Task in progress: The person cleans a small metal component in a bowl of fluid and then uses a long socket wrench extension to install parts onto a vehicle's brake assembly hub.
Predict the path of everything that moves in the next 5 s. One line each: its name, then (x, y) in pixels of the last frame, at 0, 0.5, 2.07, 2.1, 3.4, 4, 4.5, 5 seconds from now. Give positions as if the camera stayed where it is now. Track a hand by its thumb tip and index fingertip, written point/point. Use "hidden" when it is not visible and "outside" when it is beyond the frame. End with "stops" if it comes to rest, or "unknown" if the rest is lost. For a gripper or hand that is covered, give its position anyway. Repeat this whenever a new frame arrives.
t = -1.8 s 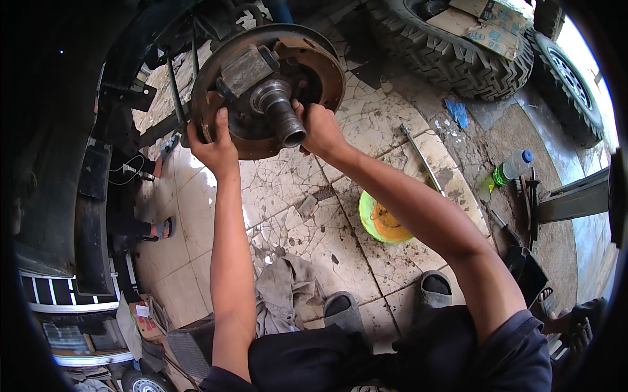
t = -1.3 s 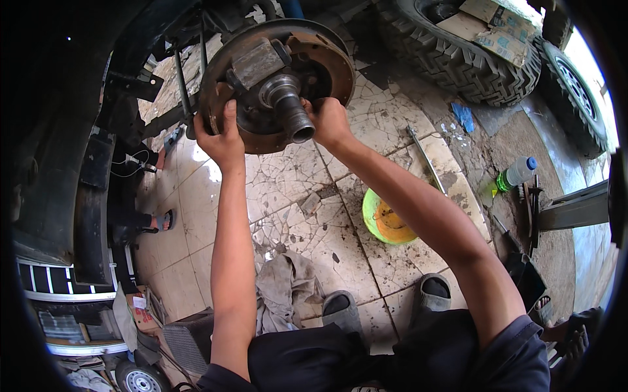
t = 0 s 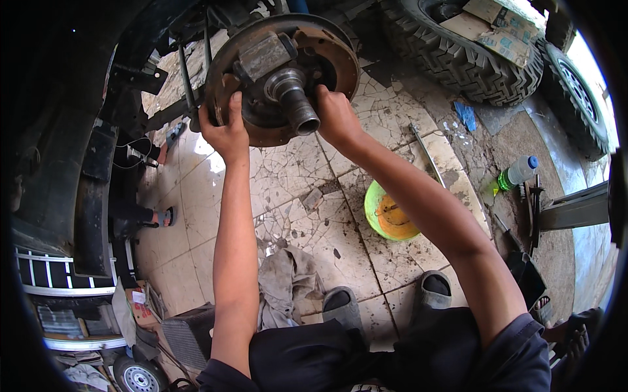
right hand: (309, 103)/(319, 100) (309, 104)/(325, 106) (311, 85)/(328, 90) (311, 85)/(328, 91) (304, 93)/(315, 115) (304, 93)/(320, 106) (308, 95)/(319, 112) (306, 90)/(317, 113)

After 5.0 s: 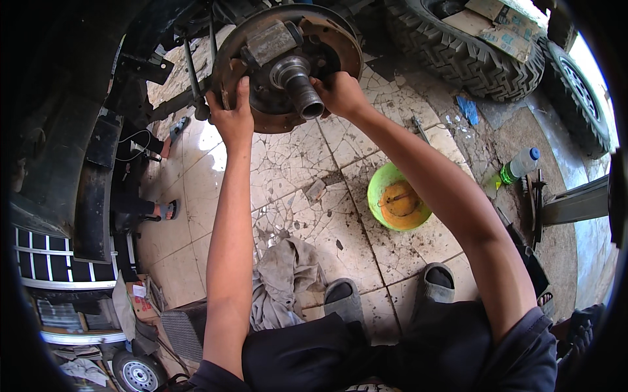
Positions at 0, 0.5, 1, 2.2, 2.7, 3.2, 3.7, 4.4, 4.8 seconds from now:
long silver socket wrench extension: (420, 130) (420, 130) (420, 130) (420, 130) (420, 130) (458, 137) (374, 147) (359, 136) (363, 150)
left hand: (245, 79)/(224, 82) (283, 63)/(258, 30) (279, 58)/(258, 28) (270, 88)/(249, 61) (347, 202)/(364, 187) (380, 185)/(381, 163) (336, 112)/(347, 108) (321, 96)/(333, 97) (319, 96)/(336, 104)
right hand: (310, 80)/(321, 102) (311, 81)/(321, 101) (310, 84)/(319, 101) (306, 83)/(315, 96) (432, 140)/(443, 144) (445, 162)/(448, 167) (377, 194)/(379, 194) (368, 185)/(371, 169) (367, 169)/(354, 187)

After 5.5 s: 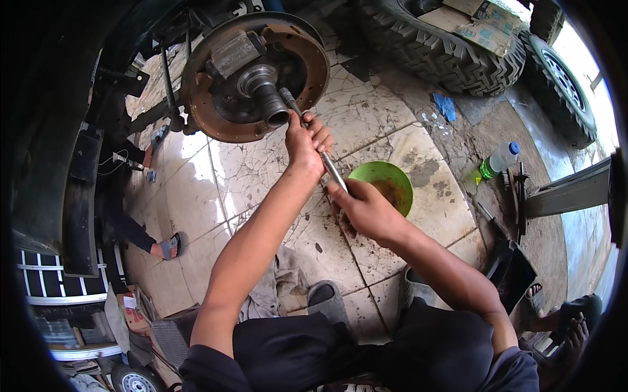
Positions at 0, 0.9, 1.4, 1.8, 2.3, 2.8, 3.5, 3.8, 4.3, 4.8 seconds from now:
long silver socket wrench extension: (325, 158) (317, 158) (298, 149) (276, 146) (275, 151) (301, 155) (307, 153) (306, 147) (303, 149) (311, 149)
left hand: (288, 108)/(308, 118) (294, 104)/(309, 111) (208, 124)/(190, 126) (214, 87)/(195, 91) (211, 88)/(194, 90) (210, 88)/(193, 91) (211, 88)/(194, 90) (204, 96)/(182, 100) (292, 117)/(310, 126) (292, 114)/(314, 134)
right hand: (333, 183)/(333, 199) (333, 172)/(340, 207) (333, 181)/(337, 194) (332, 174)/(341, 189) (328, 168)/(328, 196) (317, 199)/(334, 217) (329, 195)/(336, 209) (333, 175)/(340, 201) (334, 174)/(336, 209) (330, 181)/(341, 209)

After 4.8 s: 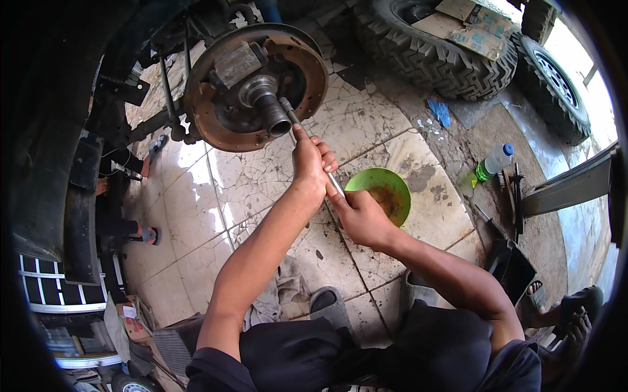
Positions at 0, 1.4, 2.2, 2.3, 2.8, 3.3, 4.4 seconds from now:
long silver socket wrench extension: (316, 157) (319, 159) (316, 161) (318, 160) (321, 161) (328, 162) (392, 205)
left hand: (293, 123)/(315, 143) (296, 127)/(316, 121) (292, 120)/(302, 126) (293, 120)/(304, 126) (287, 115)/(307, 127) (302, 146)/(328, 152) (394, 177)/(405, 190)
right hand: (331, 189)/(342, 215) (342, 203)/(342, 210) (328, 200)/(339, 194) (329, 192)/(340, 201) (337, 178)/(343, 209) (352, 189)/(353, 220) (468, 212)/(474, 208)

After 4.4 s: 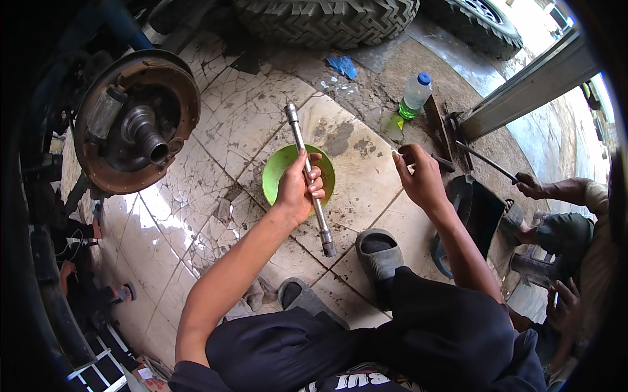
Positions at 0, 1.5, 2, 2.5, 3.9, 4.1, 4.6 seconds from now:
long silver socket wrench extension: (309, 179) (230, 220) (208, 233) (281, 152) (308, 126) stops
dark metal rod: (488, 163) (332, 156) (283, 229) (337, 210) (364, 145) stops
left hand: (301, 150)/(317, 159) (238, 209)/(258, 224) (203, 232)/(231, 231) (114, 158)/(81, 170) (204, 126)/(162, 119) (205, 119)/(159, 119) (245, 201)/(237, 173)
right hand: (397, 157)/(403, 151) (322, 168)/(331, 163) (287, 261)/(290, 248) (325, 211)/(328, 205) (340, 144)/(348, 140) stops

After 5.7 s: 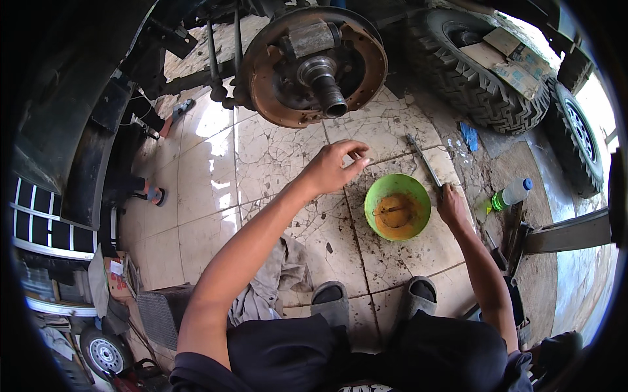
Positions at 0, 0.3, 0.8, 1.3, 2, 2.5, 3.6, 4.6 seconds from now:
long silver socket wrench extension: (427, 167) (423, 164) (422, 163) (424, 162) (423, 162) (430, 171) (375, 161) (365, 151)
left hand: (366, 159)/(366, 149) (336, 110)/(342, 114) (334, 85)/(341, 94) (333, 83)/(341, 97) (324, 86)/(341, 94) (331, 97)/(337, 102) (329, 102)/(338, 103) (329, 97)/(335, 95)
right hand: (439, 196)/(444, 191) (431, 193)/(436, 186) (426, 196)/(431, 187) (428, 195)/(431, 188) (428, 194)/(428, 194) (409, 123)/(414, 125) (396, 182)/(385, 185) (380, 177)/(359, 193)

